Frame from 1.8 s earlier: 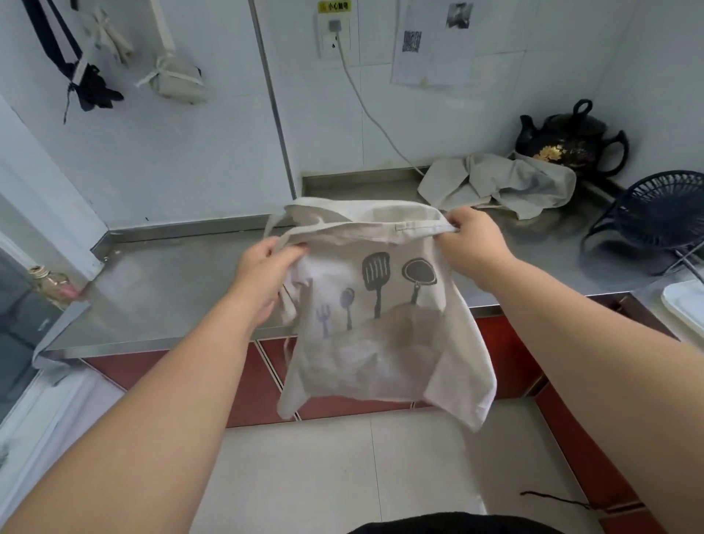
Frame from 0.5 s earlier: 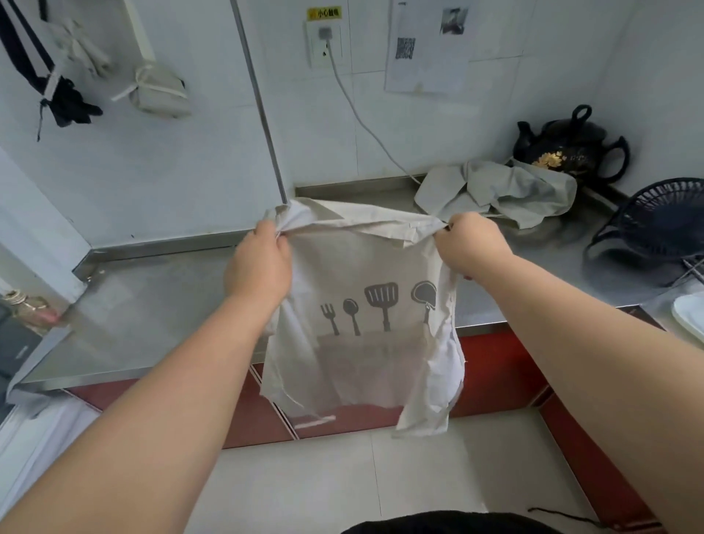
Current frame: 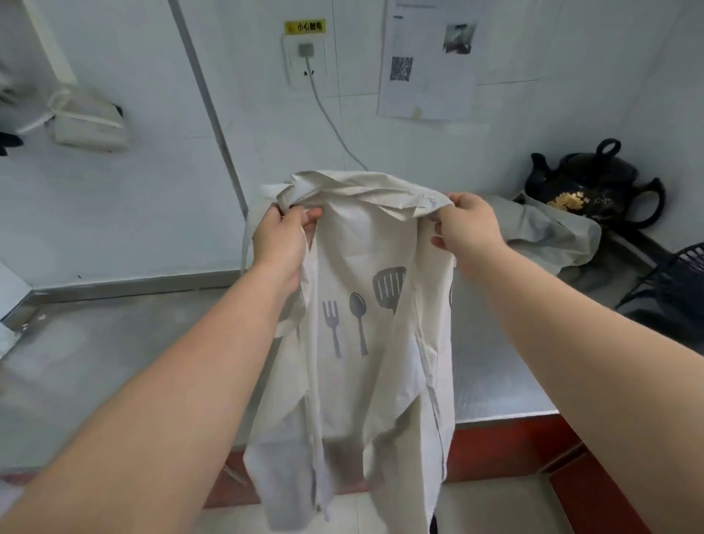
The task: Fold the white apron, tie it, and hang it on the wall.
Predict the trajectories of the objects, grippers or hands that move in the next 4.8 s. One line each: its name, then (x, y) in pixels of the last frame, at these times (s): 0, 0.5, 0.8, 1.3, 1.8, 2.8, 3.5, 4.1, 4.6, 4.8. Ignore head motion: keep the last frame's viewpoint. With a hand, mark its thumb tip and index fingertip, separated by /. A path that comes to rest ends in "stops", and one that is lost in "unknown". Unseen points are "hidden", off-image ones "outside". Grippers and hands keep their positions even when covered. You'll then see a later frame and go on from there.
white apron with utensil print: (357, 347) (372, 274) (375, 310) (353, 325) (340, 331) (363, 343) (381, 340) (379, 335) (361, 329) (364, 329)
left hand: (302, 211)/(310, 203) (347, 178)/(340, 176) (332, 267)/(322, 256) (308, 350)/(266, 346) (254, 327)/(246, 331) (319, 382)/(320, 365) (338, 412)/(323, 416) (332, 424)/(335, 424) (295, 444)/(297, 437) (304, 476)/(301, 481)
right hand: (434, 211)/(425, 201) (397, 188)/(422, 159) (386, 255)/(391, 242) (346, 340)/(356, 313) (389, 351)/(379, 322) (343, 423)/(328, 404) (394, 359)/(396, 369) (380, 381)/(343, 357) (314, 362)/(311, 364) (319, 361)/(304, 344)

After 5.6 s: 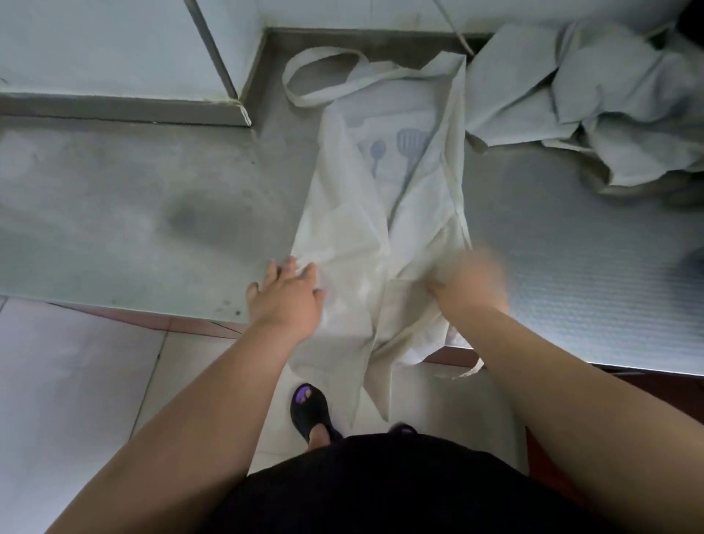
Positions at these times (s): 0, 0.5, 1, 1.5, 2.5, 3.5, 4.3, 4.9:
white apron with utensil print: (380, 231) (401, 240) (400, 239) (384, 224) (380, 173) (395, 201) (417, 216) (410, 213)
left hand: (317, 284)/(311, 259) (350, 304)/(346, 269) (364, 324)/(366, 299) (318, 208)/(330, 198) (343, 108)/(343, 102) (365, 171)/(354, 132) (403, 204)/(409, 184) (403, 179)/(405, 168)
right hand: (435, 282)/(471, 265) (452, 309)/(480, 306) (485, 298)/(501, 268) (417, 187)/(423, 179) (352, 130)/(354, 121) (395, 158)/(399, 164) (469, 201)/(479, 207) (452, 159)/(448, 161)

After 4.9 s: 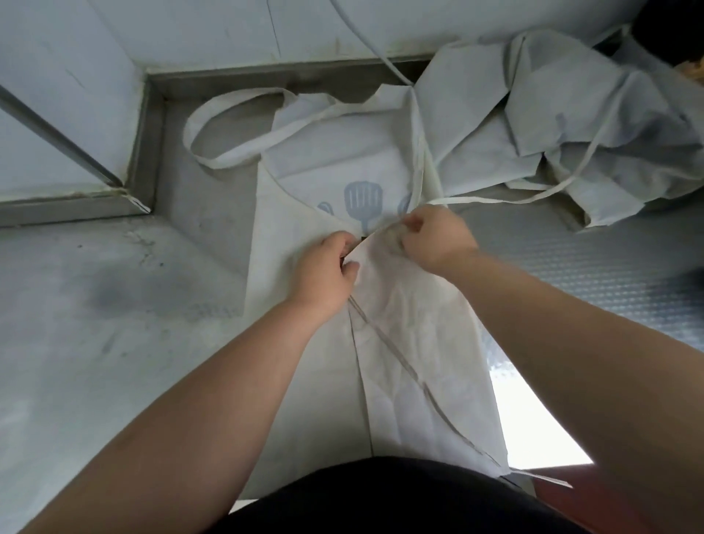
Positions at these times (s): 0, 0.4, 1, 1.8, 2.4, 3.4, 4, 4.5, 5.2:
white apron with utensil print: (368, 297) (378, 286) (384, 278) (387, 250) (390, 249) (377, 285) (354, 274) stops
left hand: (353, 258)/(352, 240) (374, 234)/(375, 232) (402, 215)/(396, 214) (462, 144)/(419, 136) (477, 146)/(452, 160) (366, 239)/(368, 229) (309, 227)/(312, 223) (221, 227)/(225, 218) (342, 241)/(337, 229)
right hand: (407, 229)/(402, 227) (455, 229)/(467, 244) (462, 192)/(461, 209) (458, 187)/(471, 202) (465, 192)/(470, 206) (403, 222)/(402, 220) (367, 212)/(371, 214) (467, 239)/(466, 227) (365, 216)/(367, 216)

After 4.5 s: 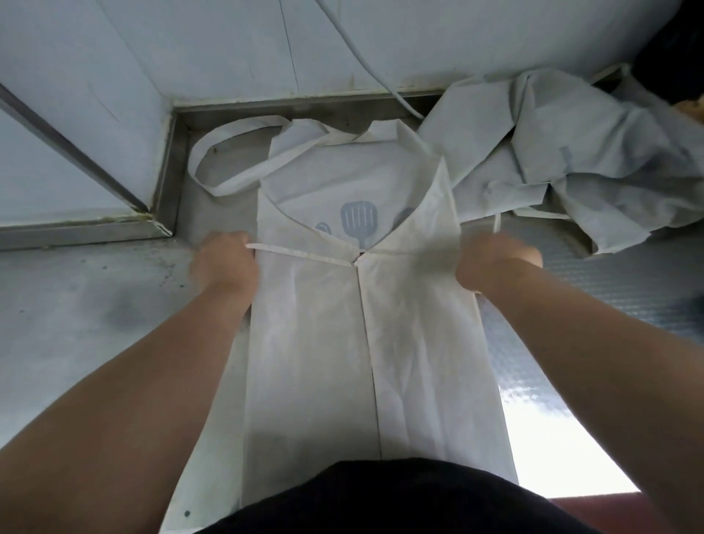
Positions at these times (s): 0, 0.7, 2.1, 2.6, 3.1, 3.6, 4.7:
white apron with utensil print: (365, 303) (368, 301) (359, 287) (359, 303) (357, 331) (352, 353) (357, 326)
left hand: (239, 252)/(242, 243) (355, 267)/(350, 254) (347, 251)/(336, 237) (330, 325)/(334, 293) (314, 435)/(316, 397) outside/(319, 478) (263, 436)/(266, 431)
right hand: (477, 267)/(475, 254) (377, 242)/(379, 242) (379, 240)/(391, 239) (374, 305)/(372, 270) (393, 391)/(388, 369) (416, 532)/(386, 461) (463, 442)/(453, 421)

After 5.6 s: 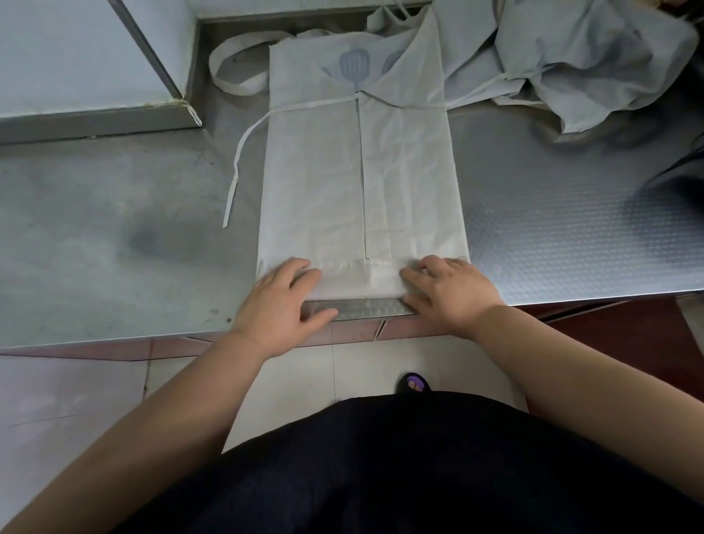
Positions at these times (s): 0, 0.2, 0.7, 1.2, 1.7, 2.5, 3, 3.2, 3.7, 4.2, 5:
white apron with utensil print: (361, 176) (360, 168) (360, 151) (359, 149) (358, 143) (354, 155) (355, 152) (358, 152) (359, 166) (364, 164) (370, 168)
left hand: (331, 309)/(315, 280) (322, 304)/(316, 269) (279, 245)/(282, 249) (272, 239)/(256, 232) (334, 275)/(315, 234) (285, 242)/(280, 241) (332, 279)/(316, 236) (310, 260)/(312, 240) (277, 245)/(264, 226) (332, 274)/(317, 239) (351, 270)/(325, 240)
right hand: (401, 295)/(400, 267) (417, 276)/(413, 271) (425, 242)/(432, 245) (466, 241)/(449, 215) (396, 238)/(395, 231) (441, 233)/(444, 226) (401, 251)/(399, 230) (410, 234)/(410, 237) (443, 233)/(444, 206) (413, 241)/(422, 239) (411, 259)/(409, 217)

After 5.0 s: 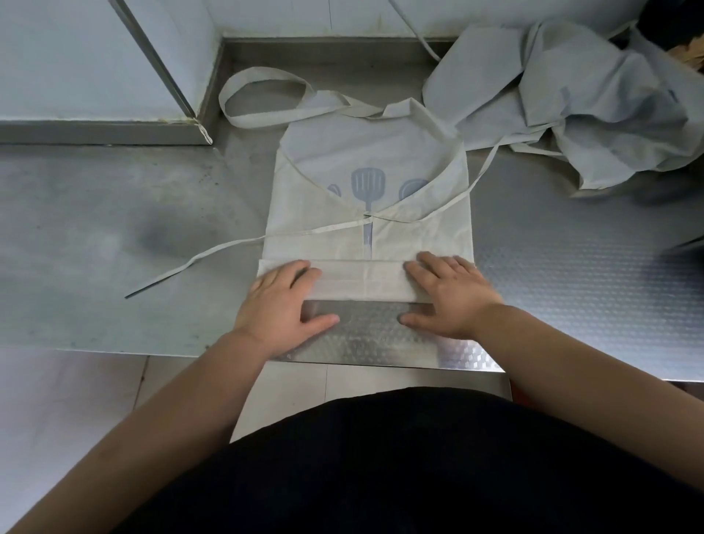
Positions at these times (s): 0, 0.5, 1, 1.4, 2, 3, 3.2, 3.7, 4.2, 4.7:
white apron with utensil print: (368, 209) (373, 208) (370, 204) (372, 202) (372, 192) (367, 190) (371, 188) (372, 218) (374, 249) (369, 248)
left hand: (334, 314)/(316, 275) (304, 254)/(307, 257) (288, 255)/(285, 224) (290, 258)/(305, 251) (301, 236)/(302, 245) (333, 260)/(321, 219) (321, 222)/(310, 228) (315, 240)/(325, 243) (337, 272)/(341, 234) (310, 194)/(303, 164)
right hand: (399, 308)/(405, 261) (421, 244)/(435, 245) (430, 239)/(426, 227) (397, 275)/(407, 241) (411, 241)/(441, 236) (401, 246)/(429, 218) (415, 223)/(442, 232) (426, 238)/(421, 234) (418, 242)/(398, 194) (411, 194)/(428, 172)

